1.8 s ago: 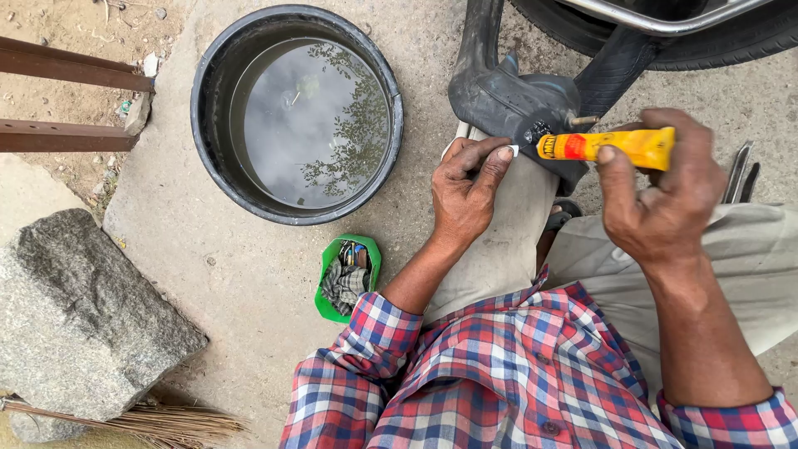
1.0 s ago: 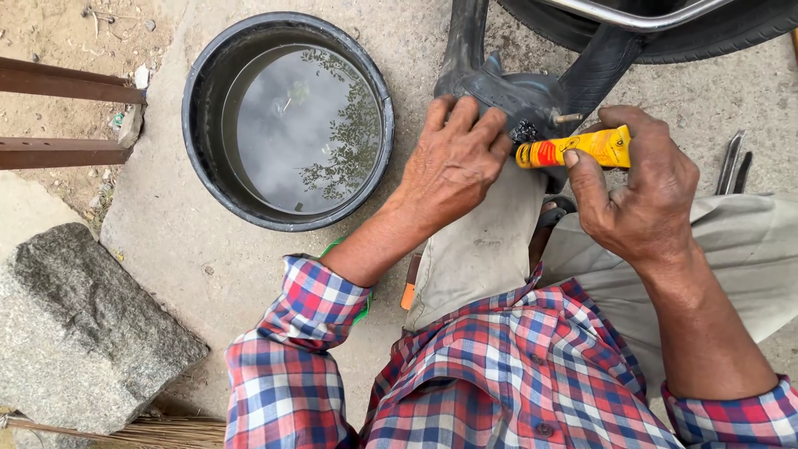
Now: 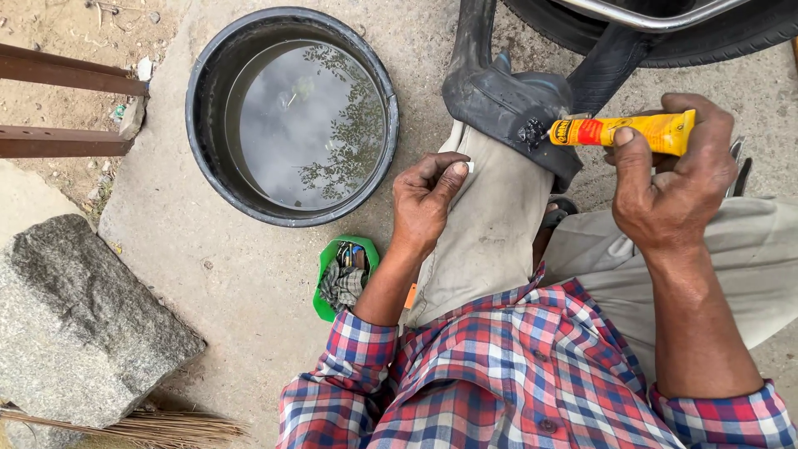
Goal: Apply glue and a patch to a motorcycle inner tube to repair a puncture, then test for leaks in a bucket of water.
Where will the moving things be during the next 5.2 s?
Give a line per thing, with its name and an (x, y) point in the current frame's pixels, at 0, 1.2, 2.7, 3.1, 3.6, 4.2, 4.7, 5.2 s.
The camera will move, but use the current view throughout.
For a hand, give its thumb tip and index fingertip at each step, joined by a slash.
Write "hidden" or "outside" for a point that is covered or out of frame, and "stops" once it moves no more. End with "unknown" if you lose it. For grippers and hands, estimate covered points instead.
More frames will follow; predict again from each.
yellow glue tube: (620, 132) (587, 163) (586, 168) (545, 176) (343, 253) (331, 265) stops
small white cap: (470, 166) (508, 165) (509, 162) (488, 182) (411, 235) (330, 291) stops
black rubber inner tube: (515, 106) (515, 106) (515, 106) (515, 106) (515, 106) (497, 104) (499, 98) (498, 95)
left hand: (465, 167)/(468, 163) (500, 172)/(506, 156) (492, 164)/(496, 169) (486, 205)/(477, 141) (345, 272)/(337, 265) (459, 121)/(442, 111) (462, 128)/(441, 109) (462, 128)/(440, 110)
right hand: (634, 131)/(667, 109) (621, 157)/(637, 133) (623, 165)/(632, 145) (588, 161)/(598, 154) (614, 157)/(600, 153) (518, 181)/(535, 132) (507, 181)/(518, 134) (509, 181)/(520, 135)

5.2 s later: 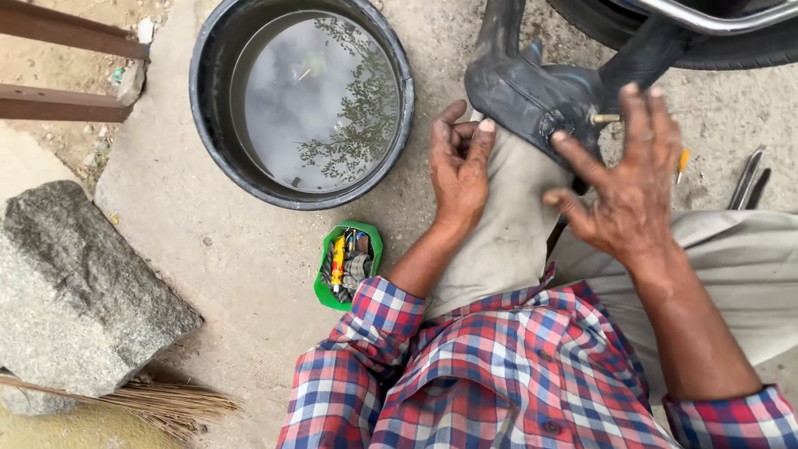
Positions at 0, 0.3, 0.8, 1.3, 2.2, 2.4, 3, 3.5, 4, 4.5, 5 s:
right hand: (536, 189)/(551, 140) (529, 186)/(545, 139) (545, 174)/(568, 127) (540, 190)/(559, 142) (521, 188)/(540, 137) (534, 187)/(556, 142) (527, 198)/(547, 152) (538, 188)/(567, 137) (529, 190)/(561, 147) (520, 179)/(548, 134) (531, 193)/(555, 155)

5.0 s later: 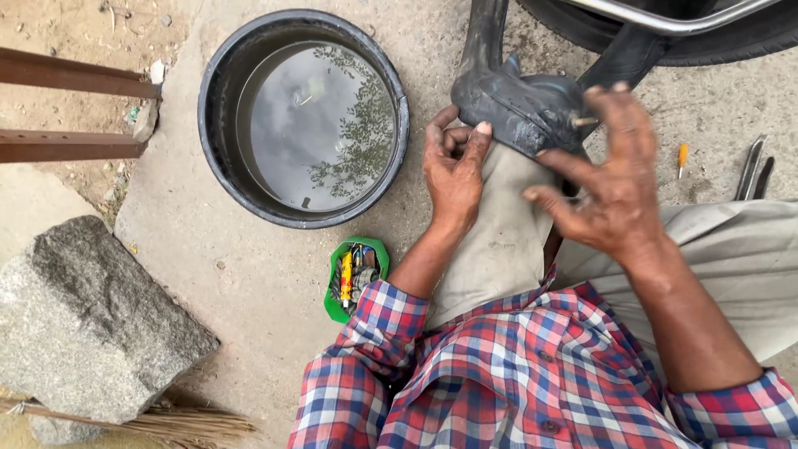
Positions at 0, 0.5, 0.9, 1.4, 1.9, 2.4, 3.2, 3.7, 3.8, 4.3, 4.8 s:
tire patch with yellow and black wrapper: hidden hidden hidden (699, 258) (699, 258) (699, 243) outside (615, 214) (611, 215) (618, 207) (602, 195)
black rubber inner tube: (522, 109) (521, 110) (524, 114) (501, 117) (460, 113) (487, 129) stops
left hand: (485, 129)/(458, 107) (477, 129)/(453, 107) (479, 131)/(454, 110) (437, 121)/(426, 105) (403, 121)/(418, 133) (445, 131)/(462, 118) (566, 163)/(562, 123) (595, 219)/(601, 200) (589, 216)/(594, 201) (578, 208)/(595, 200) (594, 221)/(593, 194)
right hand: (525, 195)/(546, 156) (528, 196)/(552, 153) (515, 206)/(541, 159) outside (705, 253)/(721, 254) (697, 241)/(727, 270) outside (644, 211)/(639, 198) (644, 216)/(642, 201) (653, 212)/(641, 201) (639, 209)/(630, 193)

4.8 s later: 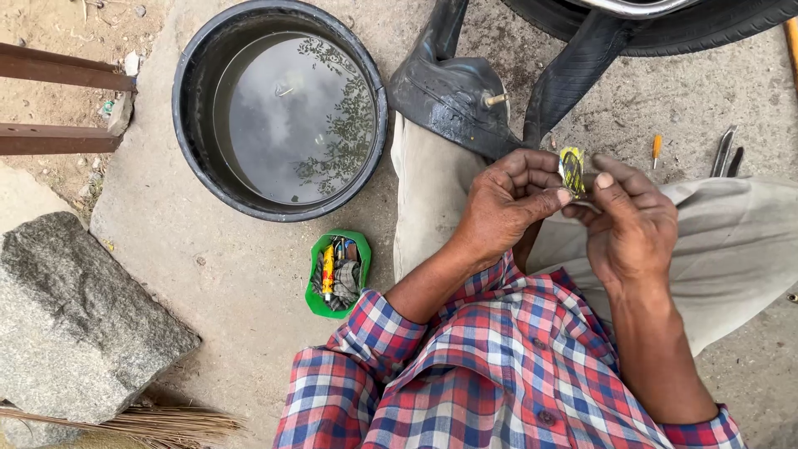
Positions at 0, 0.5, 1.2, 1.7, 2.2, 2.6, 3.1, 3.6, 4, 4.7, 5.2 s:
left hand: (563, 195)/(562, 168) (568, 197)/(556, 161) (570, 194)/(557, 162) (569, 195)/(561, 161) (568, 201)/(567, 173) (567, 203)/(573, 173) (568, 190)/(568, 179) (555, 182)/(557, 174) (553, 179)/(553, 176) (559, 181)/(554, 181) (562, 187)/(559, 183)
right hand: (606, 181)/(598, 166) (580, 201)/(607, 160) (589, 181)/(610, 161) (589, 190)/(605, 165) (595, 185)/(613, 165) (597, 185)/(616, 160) (584, 184)/(615, 157) (568, 180)/(590, 155) (568, 182)/(591, 151) (576, 179)/(603, 147) (580, 181)/(600, 148)

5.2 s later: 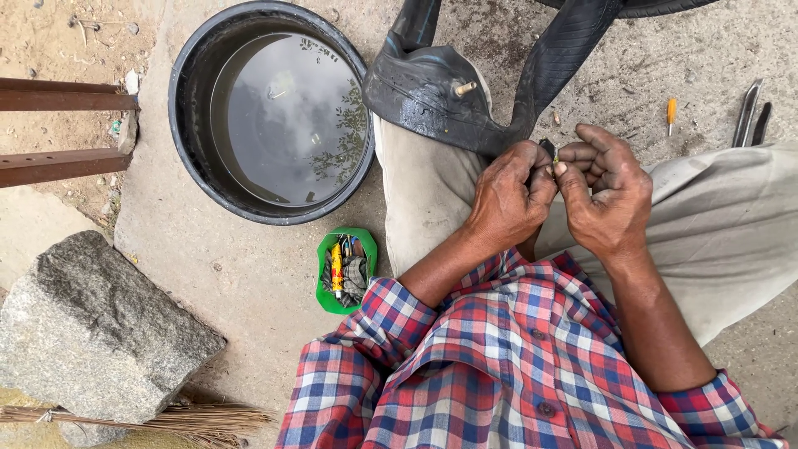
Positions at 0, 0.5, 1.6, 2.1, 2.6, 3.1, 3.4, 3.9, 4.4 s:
tire patch with yellow and black wrapper: (550, 153) (551, 164) (551, 155) (551, 154) (556, 169) (561, 168) stops
left hand: (545, 172)/(542, 169) (545, 175)/(545, 170) (541, 168)/(545, 153) (540, 167)/(542, 148) (548, 177)/(531, 136) (547, 182)/(543, 138) (566, 184)/(545, 156) (556, 187)/(555, 179) (556, 184)/(560, 180)
right hand: (564, 165)/(582, 129) (566, 162)/(576, 132) (559, 167)/(579, 136) (555, 172)/(567, 147) (582, 182)/(607, 138) (574, 179)/(594, 141) (588, 169)/(610, 142) (580, 177)/(606, 146) (580, 173)/(609, 144)

